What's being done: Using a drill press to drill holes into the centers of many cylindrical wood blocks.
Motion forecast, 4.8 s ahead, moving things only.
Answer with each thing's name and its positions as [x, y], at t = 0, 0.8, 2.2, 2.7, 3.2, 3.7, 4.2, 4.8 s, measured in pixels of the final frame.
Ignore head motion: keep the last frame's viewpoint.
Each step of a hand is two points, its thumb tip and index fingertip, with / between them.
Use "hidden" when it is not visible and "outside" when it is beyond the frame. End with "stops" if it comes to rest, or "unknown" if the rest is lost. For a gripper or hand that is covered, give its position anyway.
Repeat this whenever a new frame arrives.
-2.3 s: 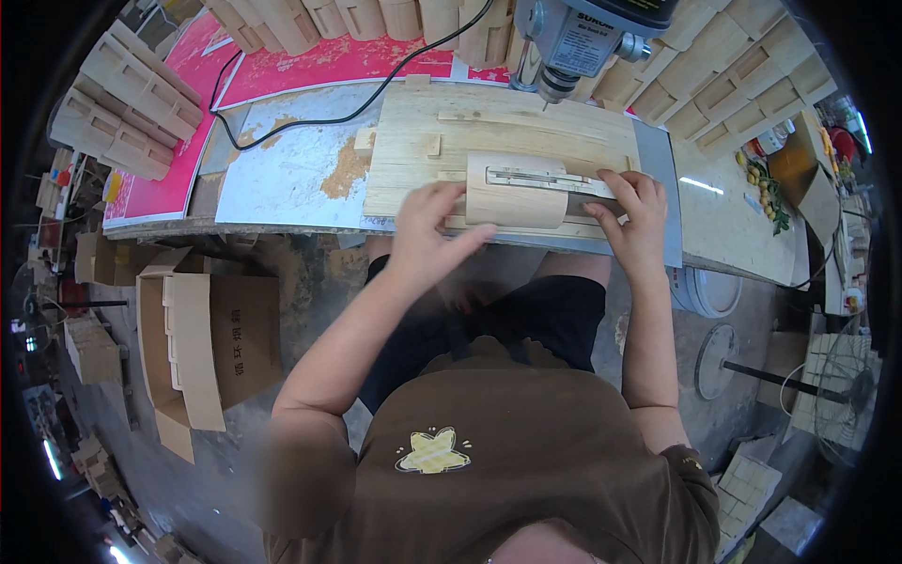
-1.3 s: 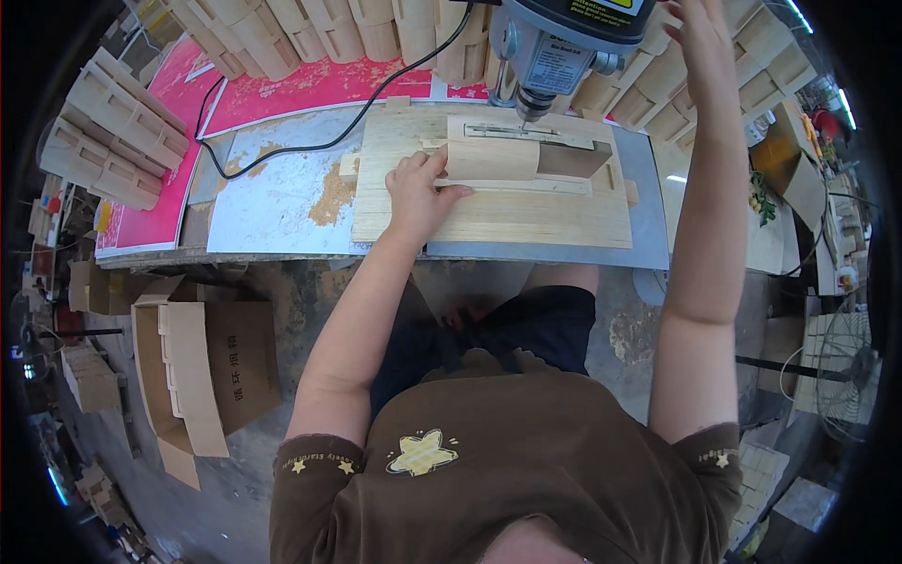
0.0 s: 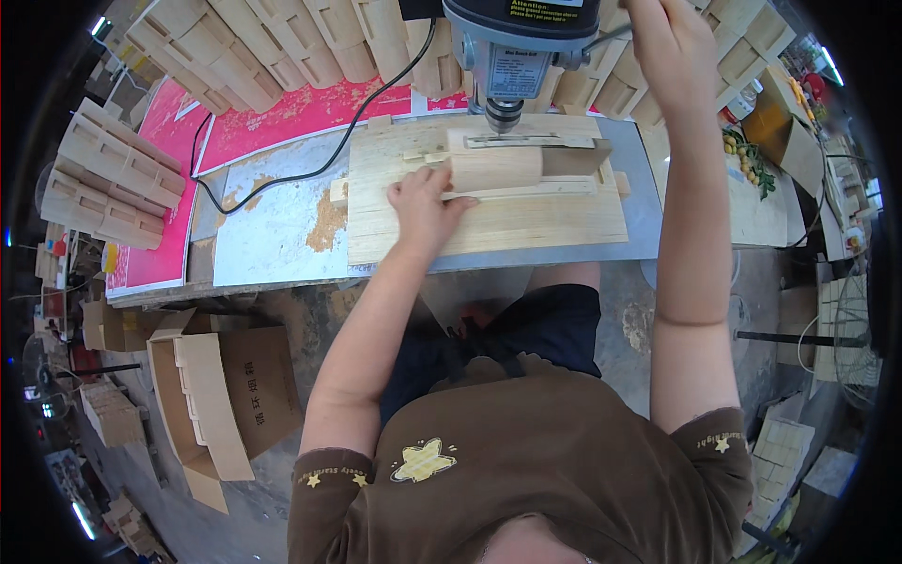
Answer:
cylindrical wood block: [495, 159] [510, 159] [433, 187] [272, 231] [263, 242] [166, 231] [166, 208] [160, 204]
wooden drilling jig: [564, 161] [571, 163] [541, 196] [521, 217] [532, 219] [544, 220] [549, 224] [540, 225]
drill press feed lever with red knob: [615, 34] [600, 96] hidden hidden hidden hidden hidden hidden
left hand: [469, 204]/[455, 164] [486, 204]/[471, 163] [409, 212]/[393, 187] [268, 232]/[255, 229] [284, 256]/[251, 256] [179, 231]/[167, 242] [176, 209]/[163, 221] [179, 194]/[160, 212]
right hand: outside/[622, 6] [601, 139]/[595, 127] [578, 187]/[580, 166] [572, 214]/[575, 190] [579, 215]/[585, 190] [593, 224]/[598, 201] [597, 234]/[605, 212] [593, 235]/[597, 209]

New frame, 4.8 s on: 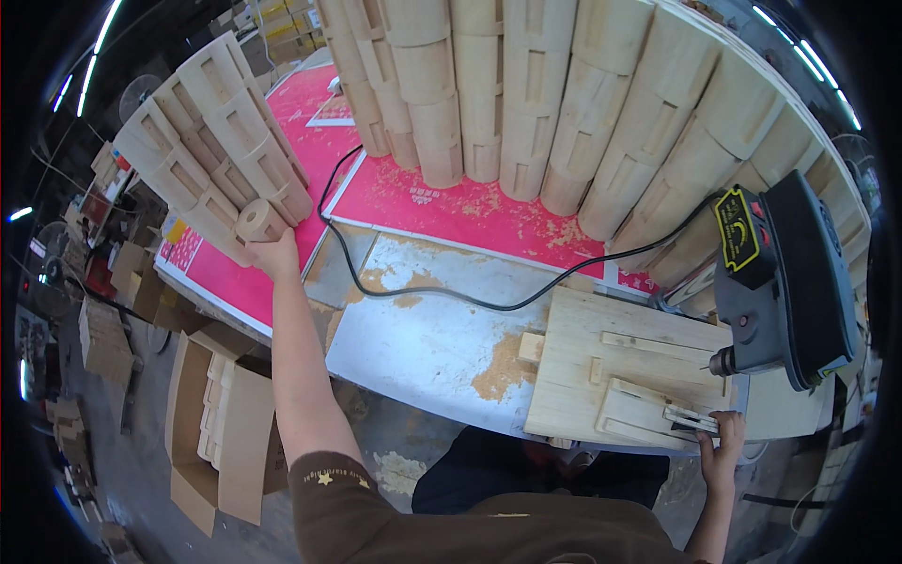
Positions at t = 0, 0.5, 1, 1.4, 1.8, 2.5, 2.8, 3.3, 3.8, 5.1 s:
cylindrical wood block: hidden [401, 12] hidden hidden hidden hidden hidden hidden [460, 60] [628, 420]
stack of cylindrical wood blocks: [427, 92] [427, 92] [417, 108] [425, 111] [425, 121] [468, 159] [470, 170] [470, 167] [471, 180] [486, 214]
wooden drilling jig: [665, 419] [660, 423] [661, 428] [664, 427] [664, 426] [660, 414] [662, 414] [663, 415] [659, 414] [679, 405]
left hand: [291, 227]/[259, 234] [431, 70]/[369, 54] [456, 156]/[411, 130] [455, 145]/[408, 124] [454, 153]/[407, 132] [501, 208]/[446, 177] [508, 231]/[451, 198] [511, 253]/[454, 222] [516, 246]/[436, 213] [615, 402]/[609, 373]
right hand: [702, 437]/[714, 419] [693, 440]/[709, 421] [697, 447]/[711, 425] [698, 445]/[713, 425] [697, 444]/[713, 424] [695, 431]/[712, 411] [694, 430]/[710, 408] [693, 427]/[709, 407] [689, 426]/[707, 408] [702, 403]/[714, 381]

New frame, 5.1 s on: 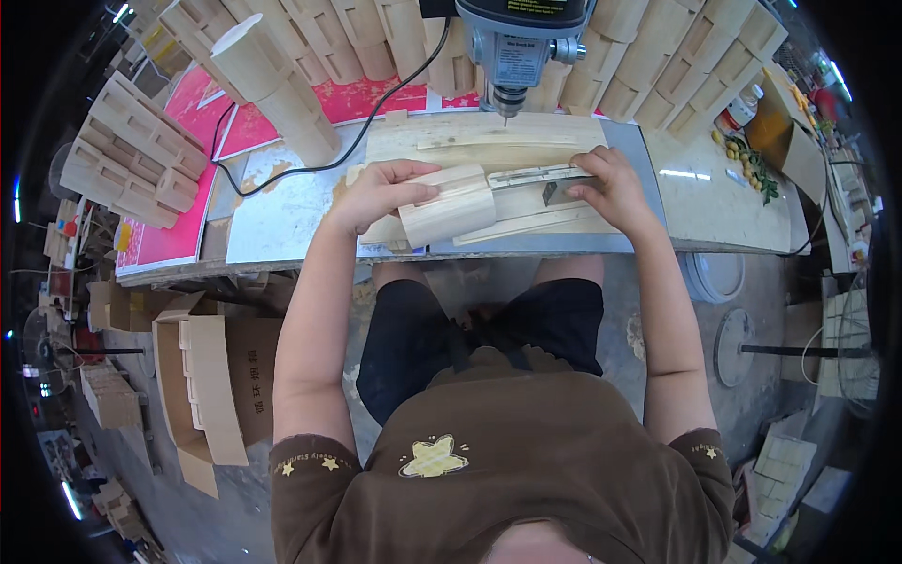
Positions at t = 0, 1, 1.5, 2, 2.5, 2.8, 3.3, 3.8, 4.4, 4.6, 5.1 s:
cylindrical wood block: [447, 204] [512, 157] [481, 159] [486, 160] [484, 161] [482, 160] [512, 156] stops
wooden drilling jig: [543, 197] [571, 160] [544, 159] [551, 163] [549, 165] [547, 164] [576, 161] [573, 161] [575, 161] [576, 160] [564, 160]
drill press feed lever with red knob: hidden outside outside [611, 39] [589, 99] [584, 97] [593, 14] [590, 85] [596, 78] [595, 18] outside
left hand: [434, 194]/[434, 177] [496, 203]/[465, 157] [463, 195]/[451, 166] [465, 196]/[454, 171] [462, 196]/[451, 172] [464, 198]/[450, 166] [492, 191]/[478, 168] [491, 191]/[480, 164] [490, 191]/[478, 168] [492, 191]/[480, 158] [492, 191]/[477, 165]
right hand: [574, 190]/[574, 161] [575, 170]/[598, 136] [580, 141]/[585, 108] [613, 2]/[618, 10] [578, 134]/[577, 124] [573, 135]/[575, 127] outside [596, 122]/[588, 116] [604, 97]/[598, 98] outside [570, 147]/[570, 136]

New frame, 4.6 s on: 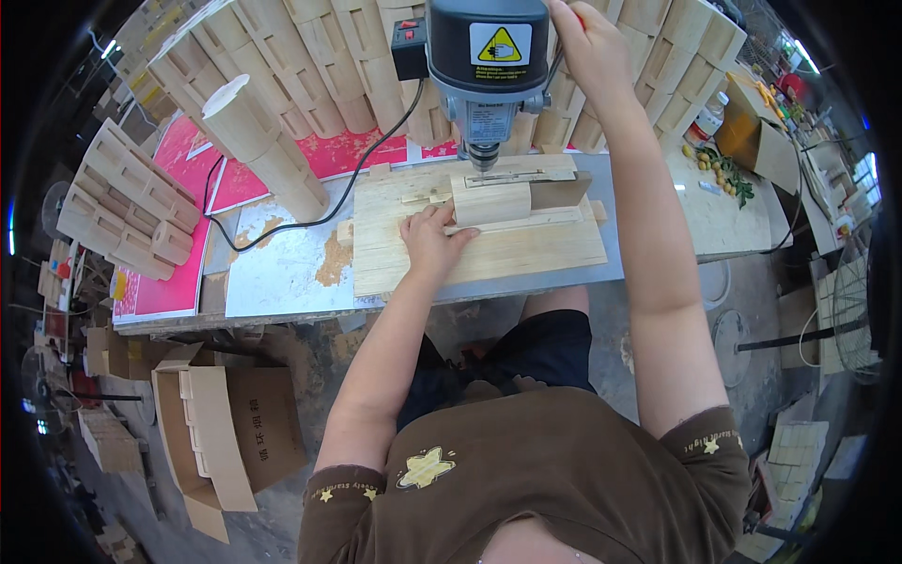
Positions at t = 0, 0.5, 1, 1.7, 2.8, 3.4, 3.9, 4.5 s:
cylindrical wood block: [490, 197] [491, 199] [378, 255] [489, 242] [465, 198] [468, 197] [465, 198] [493, 194]
wooden drilling jig: [551, 195] [539, 197] [503, 240] [542, 239] [525, 195] [528, 195] [525, 196] [552, 193]
drill press feed lever with red knob: [555, 65] [558, 35] [558, 35] [558, 35] [558, 35] [555, 118] [551, 135] [560, 53]
left hand: [474, 233]/[461, 202] [475, 233]/[458, 209] [355, 246]/[351, 265] [474, 277]/[447, 243] [454, 241]/[434, 204] [453, 242]/[431, 206] [452, 242]/[431, 205] [478, 235]/[458, 200]
right hand: [561, 11]/[559, 27] [543, 185]/[543, 174] [537, 227]/[542, 206] [555, 238]/[549, 206] [592, 65]/[615, 29] [579, 133]/[575, 133] [549, 177]/[548, 164] [554, 2]/[560, 17]

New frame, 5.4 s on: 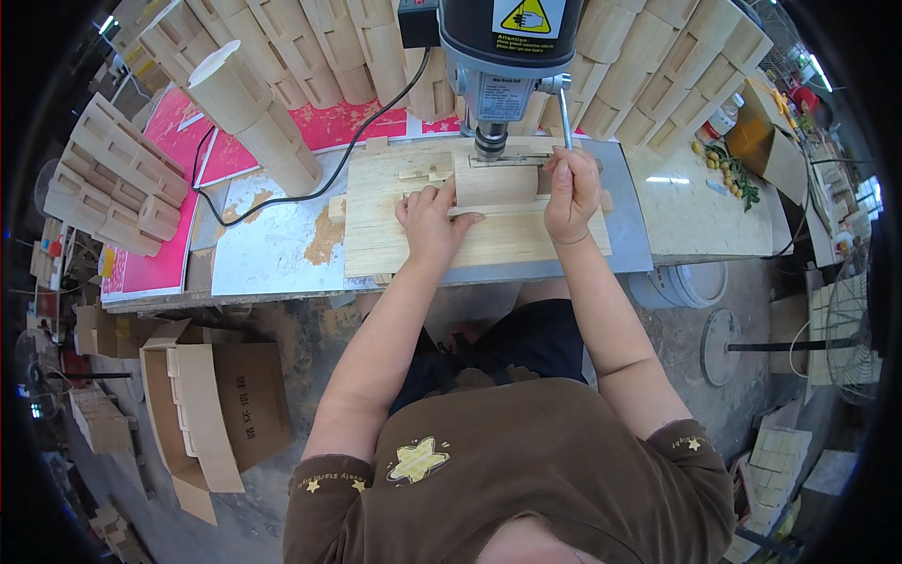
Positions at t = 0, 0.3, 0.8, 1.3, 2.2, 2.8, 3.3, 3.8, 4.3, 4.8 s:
cylindrical wood block: [496, 176] [493, 177] [494, 178] [346, 256] [421, 256] [484, 225] [468, 180] stops
wooden drilling jig: [544, 179] [556, 180] [552, 183] [505, 224] [503, 247] [540, 216] [524, 179] stops
drill press feed lever with red knob: [567, 120] [582, 85] [589, 12] [589, 12] [589, 12] [589, 12] [589, 12] [584, 24] [572, 112] [574, 112]
left hand: [476, 220]/[458, 179] [476, 220]/[456, 180] [470, 215]/[460, 190] [328, 261]/[318, 259] [391, 245]/[394, 265] [466, 268]/[441, 228] [446, 225]/[431, 183] [445, 224]/[432, 184] unknown
right hand: [556, 163]/[555, 152] [608, 74]/[596, 72] [559, 144]/[558, 121] [551, 220]/[556, 196] [533, 240]/[537, 214] [538, 221]/[545, 181] [529, 179]/[535, 144] outside [576, 147]/[572, 137] [579, 137]/[578, 134]

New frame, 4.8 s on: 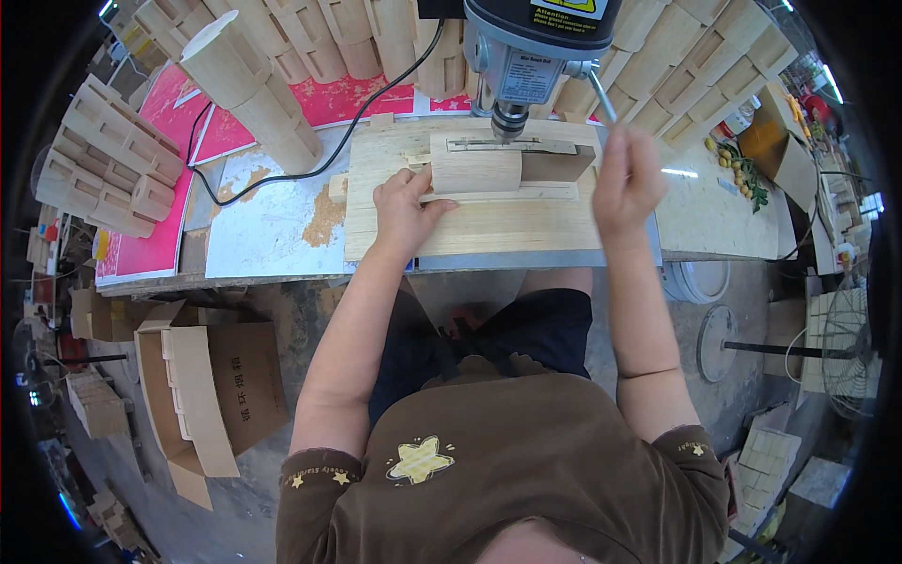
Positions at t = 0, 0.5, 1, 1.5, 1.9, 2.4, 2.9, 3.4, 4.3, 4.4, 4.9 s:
cylindrical wood block: [476, 162] [510, 160] [509, 162] [508, 156] [509, 161] [414, 207] [226, 247] [188, 225] [130, 181] [128, 182] [121, 184]
wooden drilling jig: [543, 166] [575, 167] [566, 167] [573, 163] [576, 163] [537, 211] [516, 220] [528, 225] [539, 236] [541, 239] [522, 234]
drill press feed lever with red knob: [603, 99] [622, 22] [596, 107] [618, 65] [632, 24] hidden hidden hidden hidden hidden hidden
left hand: [449, 207]/[438, 168] [481, 201]/[470, 163] [481, 203]/[471, 163] [487, 200]/[471, 176] [501, 193]/[482, 161] [397, 238]/[375, 201] [240, 255]/[209, 241] [217, 238]/[186, 236] [146, 181]/[122, 199] [146, 183]/[123, 200] [244, 100]/[174, 97]
right hand: [604, 125]/[603, 121] outside [587, 147]/[583, 141] [647, 48]/[641, 52] [621, 23]/[617, 11] [573, 220]/[573, 201] [569, 230]/[570, 207] [578, 235]/[582, 217] [591, 254]/[598, 236] [591, 257]/[596, 239] [576, 249]/[580, 232]

